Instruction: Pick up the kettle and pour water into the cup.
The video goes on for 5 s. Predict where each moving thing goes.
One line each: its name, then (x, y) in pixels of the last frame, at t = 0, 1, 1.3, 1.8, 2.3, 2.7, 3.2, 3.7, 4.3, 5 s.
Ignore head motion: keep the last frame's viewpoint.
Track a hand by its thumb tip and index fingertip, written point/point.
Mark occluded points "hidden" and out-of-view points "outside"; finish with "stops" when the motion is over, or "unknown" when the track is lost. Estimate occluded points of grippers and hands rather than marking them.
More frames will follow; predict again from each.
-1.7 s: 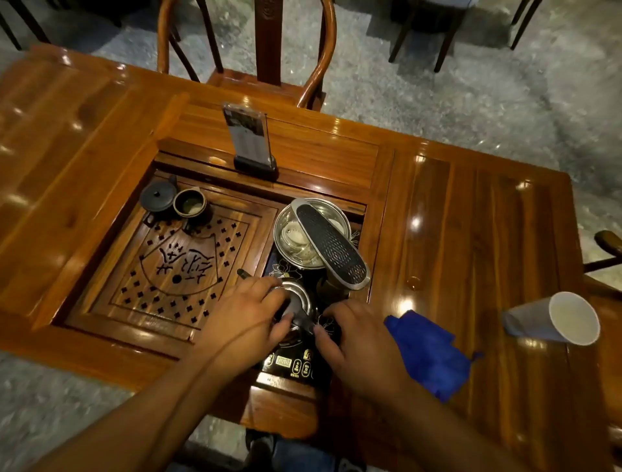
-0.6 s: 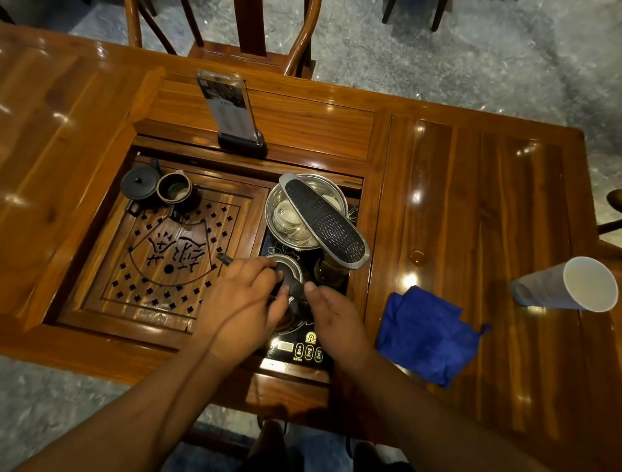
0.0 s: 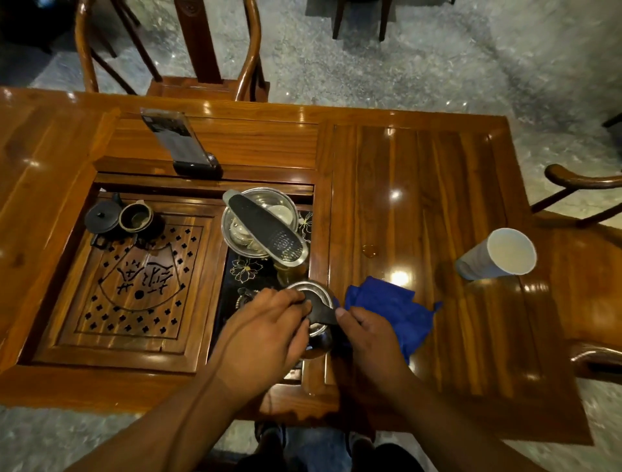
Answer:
steel gooseneck kettle with black handle: (311, 314) (522, 338) (580, 336) outside outside outside outside outside outside outside
left hand: (308, 323)/(308, 305) (532, 347)/(535, 323) (579, 341)/(585, 314) outside (621, 308)/outside outside (613, 306)/outside (612, 304)/outside (602, 299)/(608, 233) (598, 296)/(598, 227)
right hand: (341, 310)/(347, 338) (575, 347)/(531, 361) outside/(583, 355) outside outside outside outside outside outside (621, 216)/outside

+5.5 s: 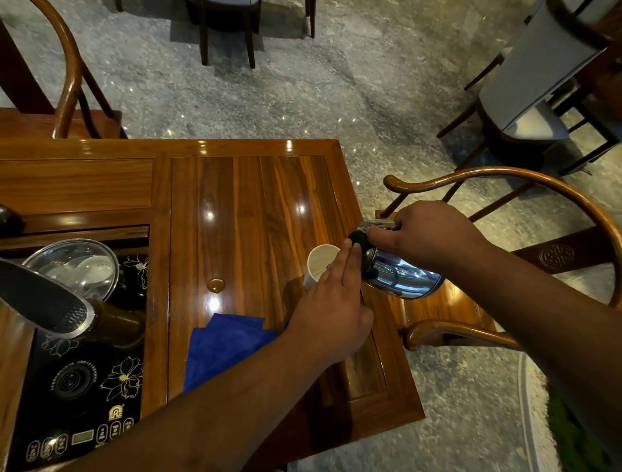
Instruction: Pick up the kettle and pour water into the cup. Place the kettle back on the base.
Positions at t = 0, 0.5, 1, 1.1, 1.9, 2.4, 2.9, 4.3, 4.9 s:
steel gooseneck kettle with black handle: (400, 263) (404, 262) (406, 262) (406, 262) (404, 263) (387, 304) (295, 323) (30, 392) (29, 379)
left hand: (367, 300)/(356, 239) (370, 299)/(361, 238) (373, 298)/(362, 236) (373, 299)/(362, 237) (374, 297)/(368, 239) (373, 310)/(379, 268) (277, 344)/(283, 302) outside outside
right hand: (366, 227)/(403, 243) (370, 226)/(407, 242) (370, 226)/(407, 243) (370, 227)/(407, 243) (381, 230)/(411, 251) (411, 277)/(406, 304) (323, 306)/(310, 330) (20, 382)/(59, 404) (34, 373)/(55, 398)

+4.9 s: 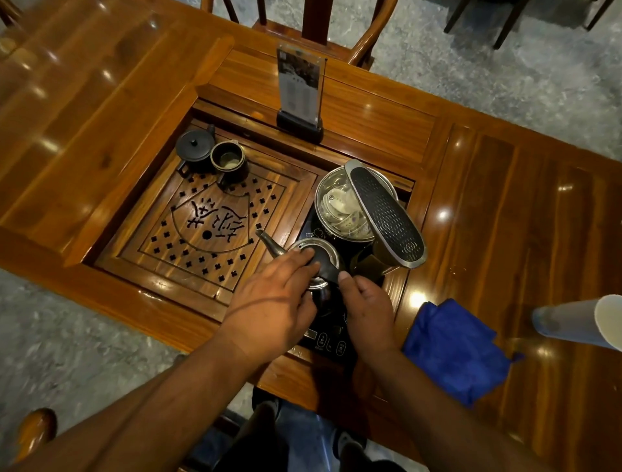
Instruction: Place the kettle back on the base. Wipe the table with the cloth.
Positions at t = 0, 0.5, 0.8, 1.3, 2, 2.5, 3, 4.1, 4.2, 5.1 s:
steel gooseneck kettle with black handle: (316, 271) (319, 278) (323, 279) (323, 281) (317, 279) stops
blue cloth: (455, 350) (455, 350) (455, 350) (455, 350) (455, 350) (465, 346) (470, 332) (492, 254) (485, 253) (483, 253)
left hand: (307, 296)/(311, 268) (310, 307)/(315, 279) (316, 307)/(322, 279) (320, 298)/(317, 283) (393, 341)/(396, 320) (442, 363)/(442, 327) (436, 357)/(418, 312) (421, 375)/(410, 317) stops
right hand: (340, 273)/(340, 300) (340, 289)/(338, 310) (343, 292)/(339, 313) (343, 291)/(342, 315) (408, 348)/(412, 346) (432, 389)/(440, 352) (476, 345)/(477, 348) (498, 261)/(484, 262) (493, 262)/(479, 262) (482, 260)/(477, 252)

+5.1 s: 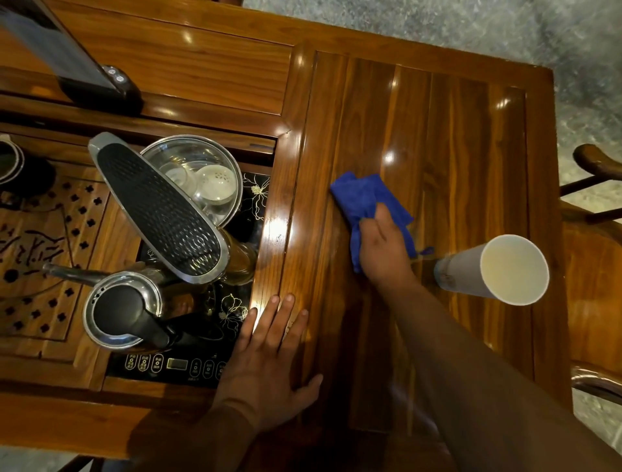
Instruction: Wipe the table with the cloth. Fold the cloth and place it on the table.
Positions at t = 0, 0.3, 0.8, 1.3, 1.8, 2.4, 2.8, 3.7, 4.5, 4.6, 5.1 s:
blue cloth: (369, 211) (337, 232) (368, 267) (357, 209) (373, 315) (311, 257) (321, 249) (339, 315) (383, 315) (378, 293) (375, 277)
left hand: (316, 376)/(298, 310) (316, 378)/(298, 311) (314, 376)/(299, 311) (314, 375)/(298, 311) (315, 375)/(298, 311) (314, 377)/(299, 310) (315, 376)/(299, 311) (324, 360)/(304, 311) (350, 337)/(338, 270) (369, 346)/(357, 260) (389, 235)/(404, 248)
right hand: (365, 222)/(365, 211) (335, 252)/(334, 228) (393, 278)/(378, 283) (347, 239)/(349, 215) (358, 344)/(358, 307) (336, 263)/(331, 254) (323, 293)/(313, 258) (358, 314)/(350, 317) (445, 244)/(403, 278) (467, 224)/(402, 241) (496, 219)/(407, 220)

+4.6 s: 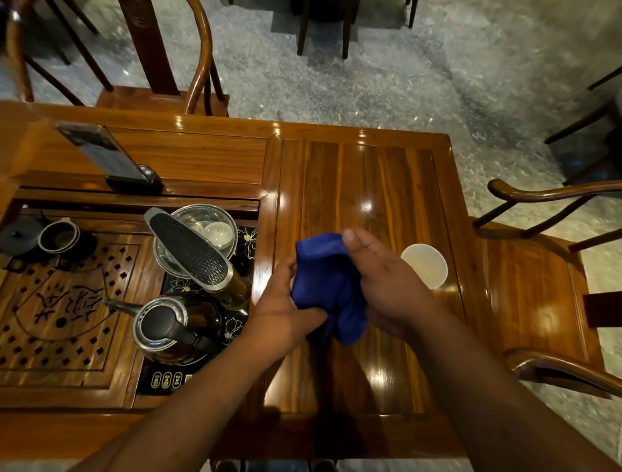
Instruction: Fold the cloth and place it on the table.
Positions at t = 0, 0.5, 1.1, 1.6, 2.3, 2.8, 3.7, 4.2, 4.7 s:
blue cloth: (329, 285) (327, 275) (315, 255) (286, 271) (289, 249) (288, 283) (307, 263) (327, 289) (327, 291)
left hand: (324, 315)/(312, 264) (315, 239)/(327, 247) (262, 223)/(272, 237) (265, 207)/(298, 216) (227, 183)/(260, 195) (206, 218)/(214, 237) (267, 214)/(255, 230) (291, 265)/(285, 235) (310, 274)/(314, 270)
right hand: (349, 229)/(325, 243) (371, 227)/(337, 237) (379, 246)/(362, 249) (363, 248)/(354, 247) (336, 271)/(327, 255) (373, 267)/(363, 229) (348, 225)/(339, 239) (325, 277)/(315, 242) (337, 306)/(338, 260)

